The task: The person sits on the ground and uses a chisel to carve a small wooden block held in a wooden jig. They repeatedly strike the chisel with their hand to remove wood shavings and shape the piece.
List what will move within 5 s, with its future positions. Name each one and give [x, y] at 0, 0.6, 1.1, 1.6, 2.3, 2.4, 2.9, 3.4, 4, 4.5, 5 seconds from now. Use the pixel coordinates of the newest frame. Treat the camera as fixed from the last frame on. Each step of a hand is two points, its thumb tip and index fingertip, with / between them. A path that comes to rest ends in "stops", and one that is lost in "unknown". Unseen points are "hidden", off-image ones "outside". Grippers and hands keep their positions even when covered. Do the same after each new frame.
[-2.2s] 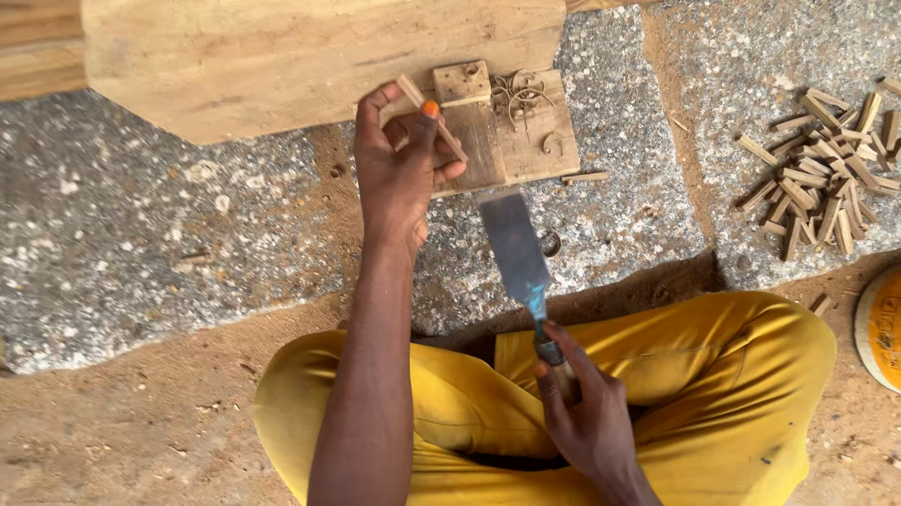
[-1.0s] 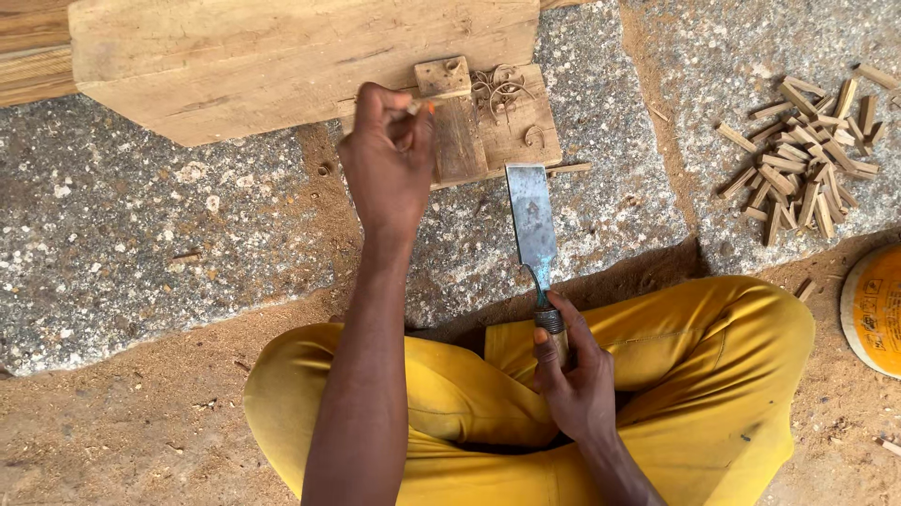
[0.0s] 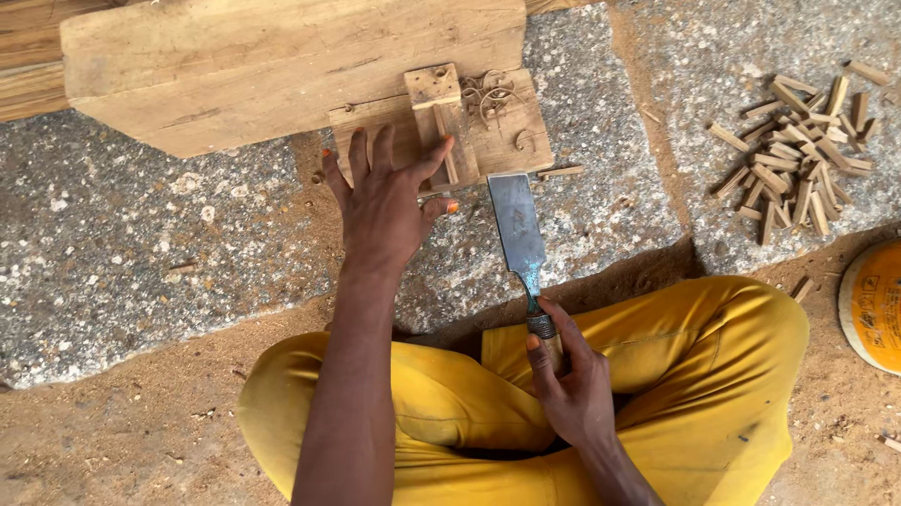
wide chisel with wooden handle: [529, 278] [499, 274] [500, 284] [497, 280] [498, 281] [498, 281] [514, 270] [503, 274] [482, 215] [469, 195] [464, 194]
thin wooden stick: [445, 145] [430, 142] [427, 152] [431, 149] [434, 150] [433, 150] [436, 148] [421, 121] stops
left hand: [453, 211]/[449, 145] [442, 212]/[452, 137] [417, 200]/[449, 136] [425, 197]/[450, 137] [429, 196]/[452, 138] [428, 196]/[451, 138] [429, 197]/[448, 138] [458, 204]/[498, 154] [552, 240]/[600, 218] [523, 172]/[569, 153] [500, 178]/[534, 149]
right hand: [531, 343]/[542, 304] [508, 349]/[516, 294] [510, 355]/[519, 303] [507, 354]/[515, 298] [505, 354]/[515, 305] [507, 352]/[516, 302] [527, 331]/[532, 287] [510, 336]/[512, 286] [498, 328]/[504, 283] [467, 250]/[470, 211] [468, 250]/[468, 221]

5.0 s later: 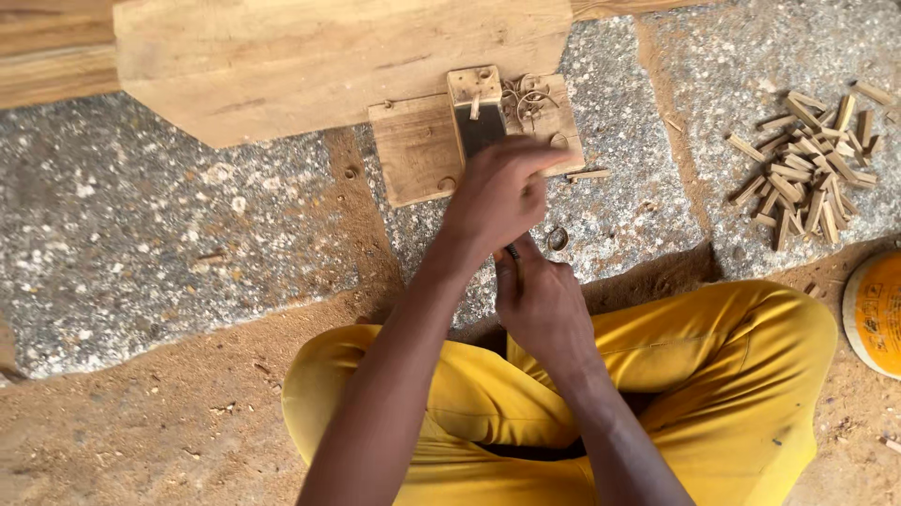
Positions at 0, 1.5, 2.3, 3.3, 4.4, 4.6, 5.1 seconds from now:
wide chisel with wooden handle: [498, 197] [508, 227] [516, 197] [544, 249] stops
thin wooden stick: [474, 111] [474, 111] [445, 133] [479, 133] [475, 125] [479, 136] [484, 135]
left hand: [533, 182]/[571, 154] [433, 205]/[473, 144] [440, 201]/[452, 104] [483, 180]/[486, 155] [467, 176]/[492, 145] [480, 180]/[486, 154] [491, 181]/[484, 164]
right hand: [502, 254]/[502, 224] [510, 287]/[517, 235] [517, 265]/[526, 209] [542, 318]/[556, 270] stops

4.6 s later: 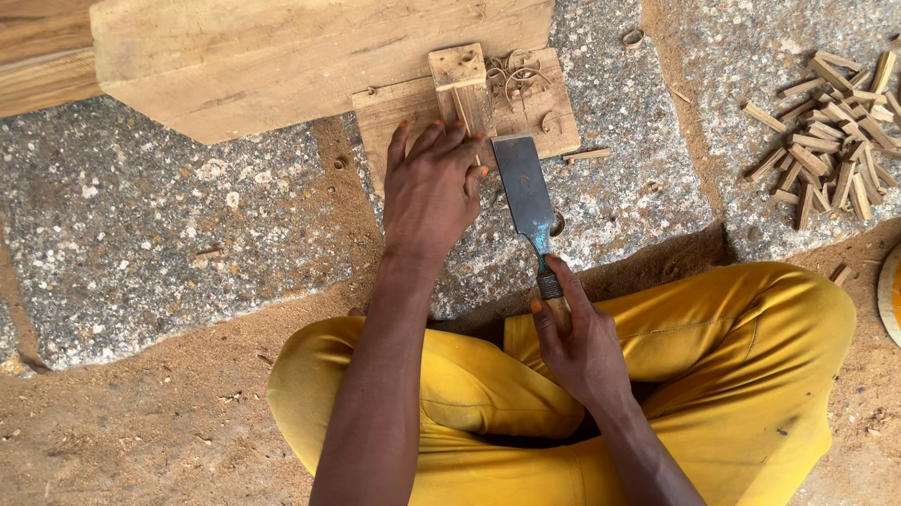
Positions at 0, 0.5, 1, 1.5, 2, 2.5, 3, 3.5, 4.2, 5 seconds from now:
wide chisel with wooden handle: [541, 238] [542, 237] [552, 264] [544, 264] [532, 258] [518, 209] [517, 186] [543, 270] [523, 248] [502, 185]
thin wooden stick: [466, 124] [471, 123] [475, 119] [474, 122] [477, 115] [477, 97] [478, 106] [479, 116] [475, 114] [471, 111]
left hand: [473, 170]/[478, 143] [483, 171]/[477, 153] [460, 172]/[484, 143] [459, 183]/[479, 137] [454, 184]/[483, 139] [499, 187]/[498, 149] [476, 160]/[475, 110] [458, 157]/[482, 130] [474, 176]/[497, 142] [478, 159]/[492, 119]
right hand: [536, 307]/[552, 258] [536, 305]/[552, 257] [555, 342]/[570, 286] [548, 341]/[560, 286] [536, 331]/[548, 278] [515, 281]/[531, 227] [518, 260]/[528, 214] [549, 346]/[560, 292] [527, 320]/[538, 259] [504, 259]/[514, 204]

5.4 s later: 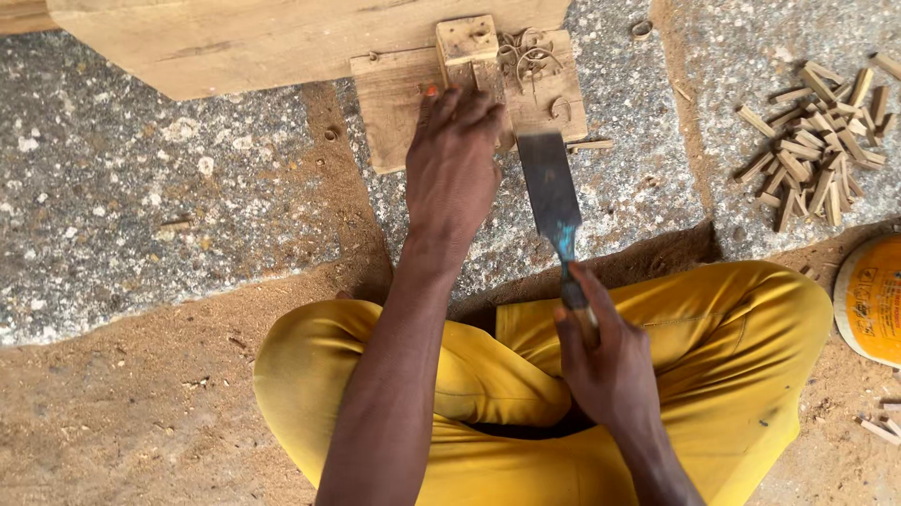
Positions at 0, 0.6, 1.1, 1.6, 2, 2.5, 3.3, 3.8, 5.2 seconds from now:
wide chisel with wooden handle: [563, 240] [543, 251] [507, 187] [507, 168] [599, 226] [504, 191] [579, 161] [655, 242] [845, 210]
thin wooden stick: [476, 87] [481, 84] [467, 66] [473, 89] [478, 107] [409, 80] [426, 84] [475, 107] [592, 164]
left hand: [473, 138]/[498, 108] [472, 145]/[499, 111] [491, 161]/[500, 130] [464, 126]/[484, 87] [473, 143]/[489, 126] [408, 72]/[388, 43] [425, 70]/[402, 46] [473, 104]/[457, 36] [585, 323]/[561, 333]
right hand: [560, 314]/[574, 267] [547, 330]/[560, 271] [505, 257]/[520, 199] [513, 238]/[522, 185] [585, 289]/[597, 249] [523, 267]/[524, 218] [589, 221]/[591, 178] [660, 311]/[661, 265] [826, 289]/[828, 241]

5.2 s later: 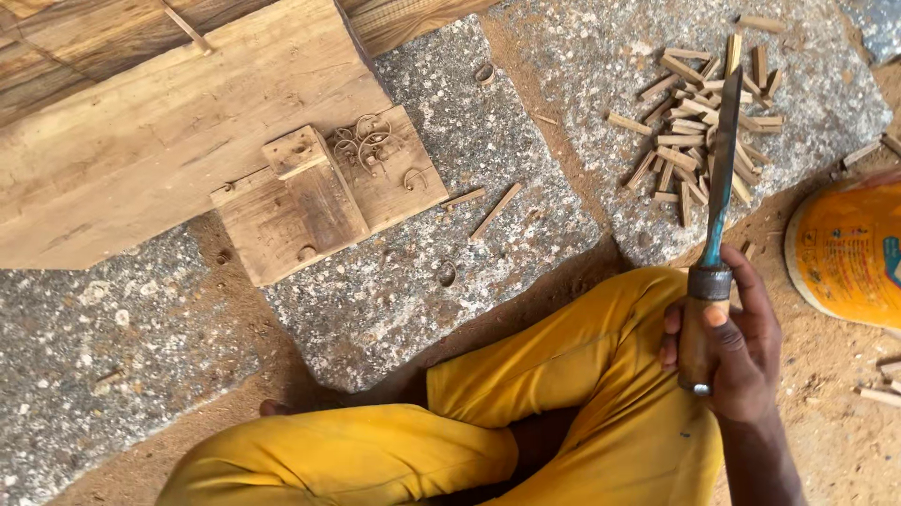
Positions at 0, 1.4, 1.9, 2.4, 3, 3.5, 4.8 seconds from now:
wide chisel with wooden handle: [718, 218] [724, 236] [748, 241] [749, 238] [722, 227] [695, 224] [682, 217]
short wooden stick: [629, 124] [629, 124] [641, 133] [614, 144] [329, 250] [266, 245] [306, 243]
left hand: [500, 382]/[483, 396] [504, 393]/[494, 390] [609, 151]/[619, 127] [600, 164]/[596, 149] [343, 248]/[342, 216] [285, 230]/[280, 206] [318, 242]/[320, 220]
right hand: [714, 309]/[718, 249] [722, 318]/[723, 258] [717, 318]/[743, 264] [718, 310]/[744, 255] [696, 292]/[718, 243] [678, 290]/[703, 242] [665, 282]/[688, 235]

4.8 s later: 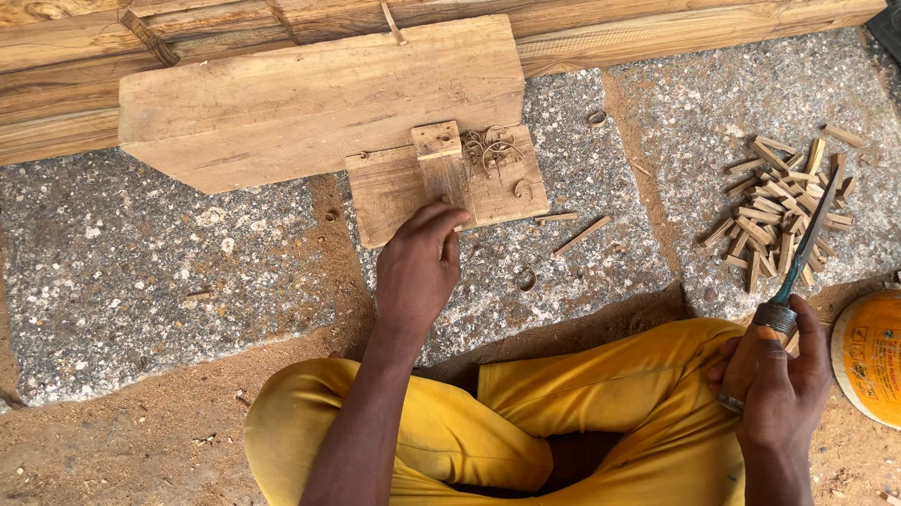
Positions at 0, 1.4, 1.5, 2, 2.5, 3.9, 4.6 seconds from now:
short wooden stick: [458, 228] [448, 190] [448, 189] [454, 185] [450, 170] stops
left hand: [456, 232]/[464, 214] [450, 215]/[440, 212] [446, 220]/[438, 213] [459, 211]/[449, 206] [466, 207]/[460, 179] [439, 207]/[453, 173] [437, 212]/[446, 179]
right hand: [768, 332]/[789, 297] [766, 333]/[790, 297] [767, 333]/[789, 297] [765, 333]/[785, 297] [763, 332]/[783, 296] [757, 332]/[779, 295] [742, 329]/[778, 298]

